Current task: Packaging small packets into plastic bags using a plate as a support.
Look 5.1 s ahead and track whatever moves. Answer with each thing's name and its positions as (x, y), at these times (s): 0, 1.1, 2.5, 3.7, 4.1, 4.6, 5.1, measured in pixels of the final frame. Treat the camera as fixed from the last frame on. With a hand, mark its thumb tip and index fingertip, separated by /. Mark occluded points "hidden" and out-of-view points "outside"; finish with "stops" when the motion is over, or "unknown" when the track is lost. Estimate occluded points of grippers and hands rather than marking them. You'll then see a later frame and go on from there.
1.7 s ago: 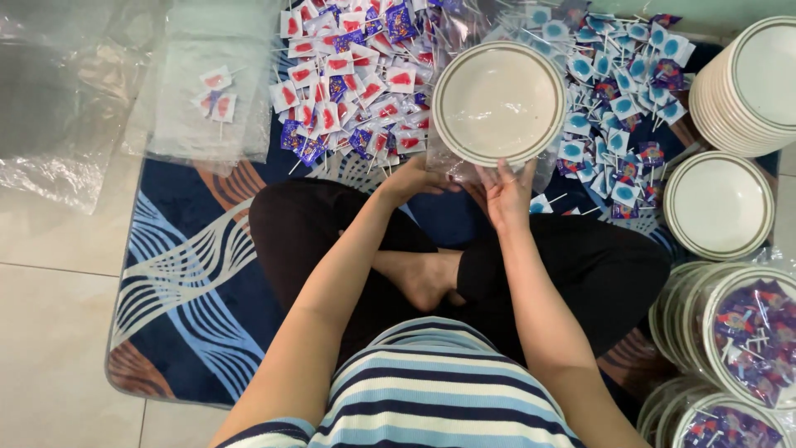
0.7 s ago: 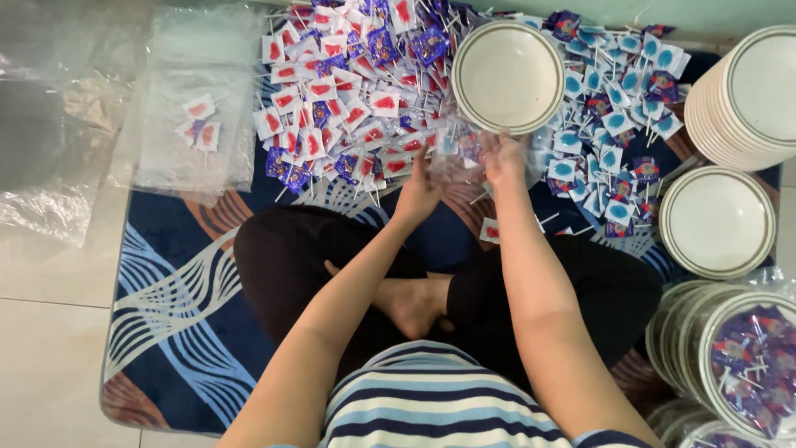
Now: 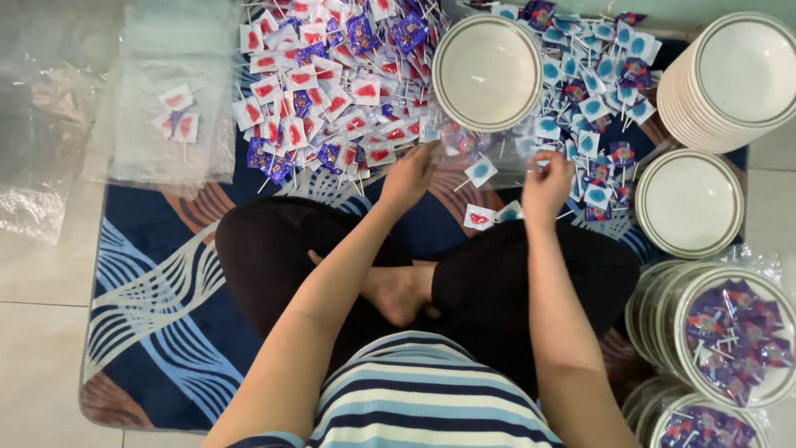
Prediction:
cream plate with dark rim lines: (488, 73) (489, 79) (491, 83) (494, 82) (482, 96) (493, 84) (485, 110)
clear plastic bag: (488, 134) (487, 107) (489, 110) (492, 108) (482, 117) (493, 108) (485, 124)
left hand: (434, 168)/(441, 143) (433, 105)/(440, 113) (447, 113)/(438, 120) (445, 130)/(442, 126) (432, 99)/(432, 108) (447, 123)/(440, 97) (435, 106)/(430, 100)
right hand: (529, 162)/(537, 160) (538, 133)/(535, 138) (531, 132)/(537, 145) (546, 109)/(539, 129) (538, 125)/(534, 133) (555, 120)/(567, 108) (532, 124)/(540, 115)

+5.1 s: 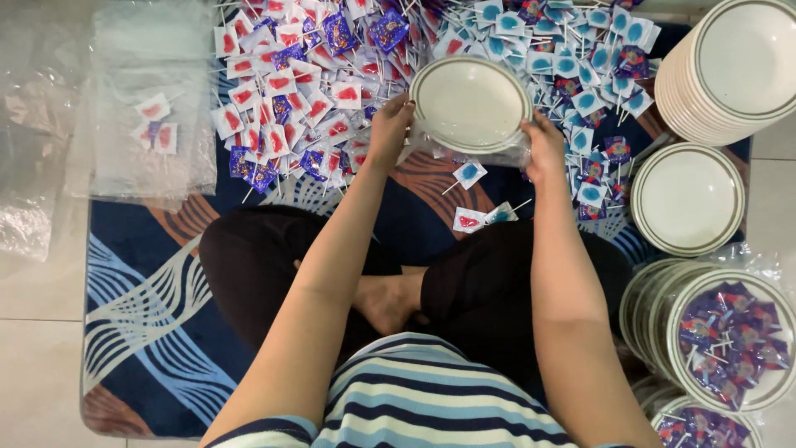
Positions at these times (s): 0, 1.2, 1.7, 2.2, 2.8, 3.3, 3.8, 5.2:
cream plate with dark rim lines: (470, 105) (398, 169) (400, 167) (398, 165) (401, 163) stops
clear plastic bag: (470, 121) (400, 178) (401, 178) (401, 178) (403, 176) (412, 175) stops
purple and blue wrapped lollipop: (469, 173) (469, 173) (469, 173) (469, 164) (482, 168) (405, 175) (405, 155) (405, 155)
purple and blue wrapped lollipop: (501, 214) (501, 214) (501, 214) (501, 214) (501, 214) (501, 214) (501, 214) (423, 214)
left hand: (416, 104)/(412, 97) (354, 180)/(337, 170) (360, 184)/(349, 189) (367, 187)/(355, 184) (363, 181)/(357, 181) (354, 177)/(354, 177) (369, 188)/(361, 177) (382, 192)/(363, 194)
right hand: (520, 118)/(528, 108) (445, 178)/(460, 165) (429, 205)/(438, 179) (483, 173)/(478, 172) (481, 159)/(487, 159) (408, 216)/(414, 204) (378, 207)/(388, 207) (447, 232)/(447, 225)

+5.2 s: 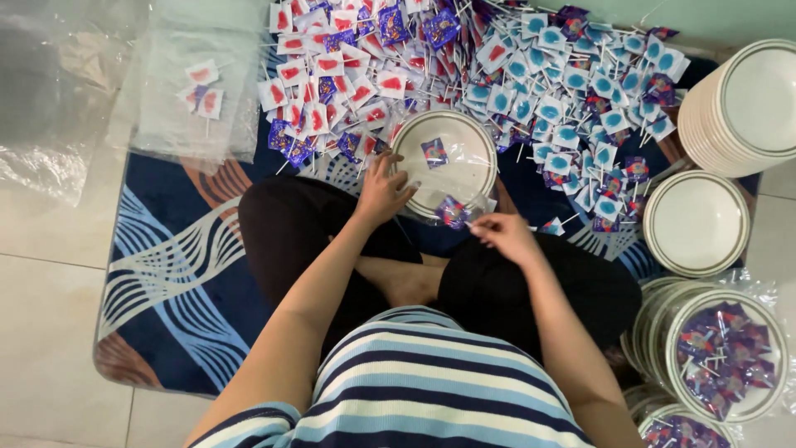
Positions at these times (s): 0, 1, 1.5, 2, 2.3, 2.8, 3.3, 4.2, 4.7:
purple and blue wrapped lollipop: (451, 213) (421, 169) stops
purple and blue wrapped lollipop: (558, 163) (558, 163) (558, 163) (558, 167) (543, 158) (498, 173) (466, 193) (457, 156) (449, 146)
purple and red wrapped lollipop: hidden hidden hidden hidden hidden (439, 101) (401, 138) (412, 152) (410, 154)
left hand: (417, 187)/(398, 187) (394, 160)/(390, 145) (465, 92)/(467, 94) (471, 83)/(472, 82) (470, 92)/(469, 98) (429, 116)/(428, 110) (388, 165)/(388, 158) (393, 172)/(395, 167) (393, 175)/(395, 169)
right hand: (473, 232)/(472, 226) (543, 183)/(541, 173) (527, 182)/(534, 176) (525, 184)/(533, 182) (525, 179)/(529, 176) (497, 193)/(496, 189) (466, 217)/(469, 206) (437, 210)/(448, 201) (424, 196)/(443, 199)

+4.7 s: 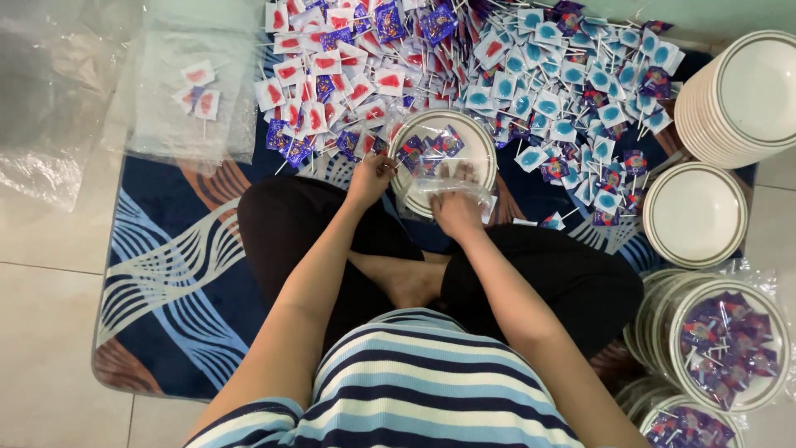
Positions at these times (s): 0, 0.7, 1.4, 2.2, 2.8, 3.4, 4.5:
purple and red wrapped lollipop: (410, 151) (468, 163) (433, 194) (422, 152) stops
purple and blue wrapped lollipop: (531, 158) (531, 158) (531, 158) (531, 158) (513, 170) (521, 157) (446, 208)
left hand: (393, 172)/(395, 166) (440, 185)/(441, 176) (391, 166)/(395, 162) (393, 167)/(396, 162) (448, 130)/(453, 125) (473, 127)/(478, 114) (382, 153)/(379, 135)
right hand: (425, 192)/(444, 195) (462, 176)/(460, 180) (424, 198)/(426, 196) (436, 214)/(432, 210) (527, 186)/(517, 160) (526, 168)/(530, 164) (459, 222)/(457, 225)

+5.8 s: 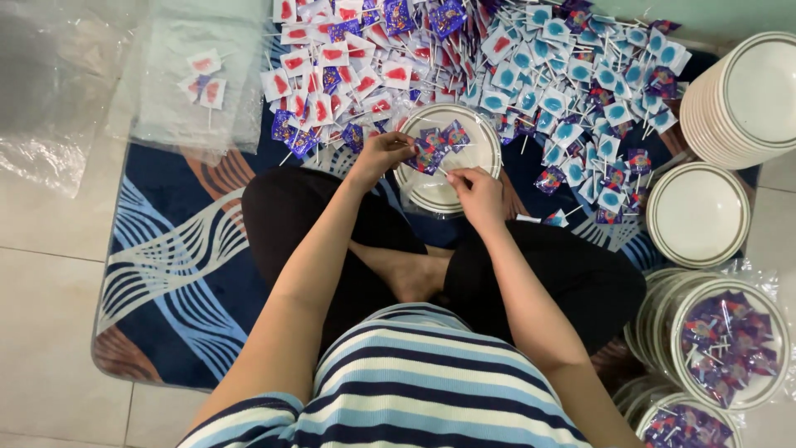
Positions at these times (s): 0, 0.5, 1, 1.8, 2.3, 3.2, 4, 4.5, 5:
purple and red wrapped lollipop: (425, 158) (456, 173) (442, 151) hidden hidden (444, 146) stops
purple and blue wrapped lollipop: hidden hidden hidden hidden (552, 156) (460, 214) (436, 164) (434, 159) (433, 154)
purple and red wrapped lollipop: hidden hidden hidden hidden (494, 104) (388, 140) (398, 147) (421, 167) (462, 172)
left hand: (417, 151)/(413, 144) (389, 139)/(393, 138) (395, 139)/(398, 135) (483, 128)/(491, 120) (475, 118)/(486, 106) (385, 145)/(382, 128) (390, 148)/(386, 127) (417, 150)/(418, 137) (385, 136)/(387, 131)
right hand: (447, 177)/(449, 172) (460, 203)/(463, 199) (444, 181)/(442, 185) (536, 167)/(542, 147) (545, 162)/(550, 161) (483, 232)/(479, 228) (443, 194)/(442, 191) (445, 185)/(448, 184) (471, 195)/(465, 198)

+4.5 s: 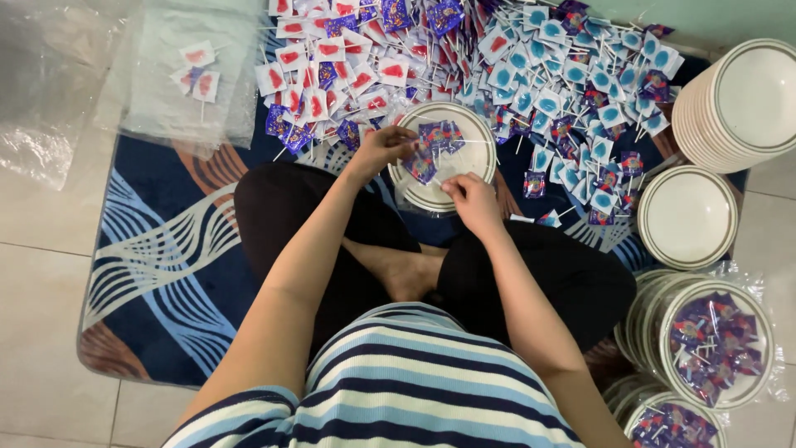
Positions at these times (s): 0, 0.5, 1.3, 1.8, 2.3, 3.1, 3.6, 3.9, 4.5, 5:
purple and red wrapped lollipop: (419, 165) (459, 171) (461, 149) stops
purple and blue wrapped lollipop: hidden (545, 159) (545, 159) (546, 155) (532, 168) (533, 181) (453, 217) (449, 178) (443, 157) hidden
purple and red wrapped lollipop: hidden hidden hidden hidden hidden (384, 90) (380, 130) (383, 138) (395, 143) (391, 138)
left hand: (415, 148)/(417, 136) (383, 134)/(385, 129) (423, 129)/(425, 123) (479, 106)/(489, 103) (487, 107)/(498, 94) (384, 93)/(374, 77) (373, 134)/(369, 127) (373, 138)/(372, 132) (384, 145)/(381, 137) (377, 140)/(376, 133)
right hand: (442, 185)/(445, 183) (467, 195)/(462, 198) (499, 197)/(494, 195) (538, 175)/(535, 156) (540, 169)/(549, 158) (543, 188)/(543, 187) (476, 234)/(474, 235) (454, 193)/(451, 192) (450, 178)/(446, 181) (432, 167)/(437, 147)

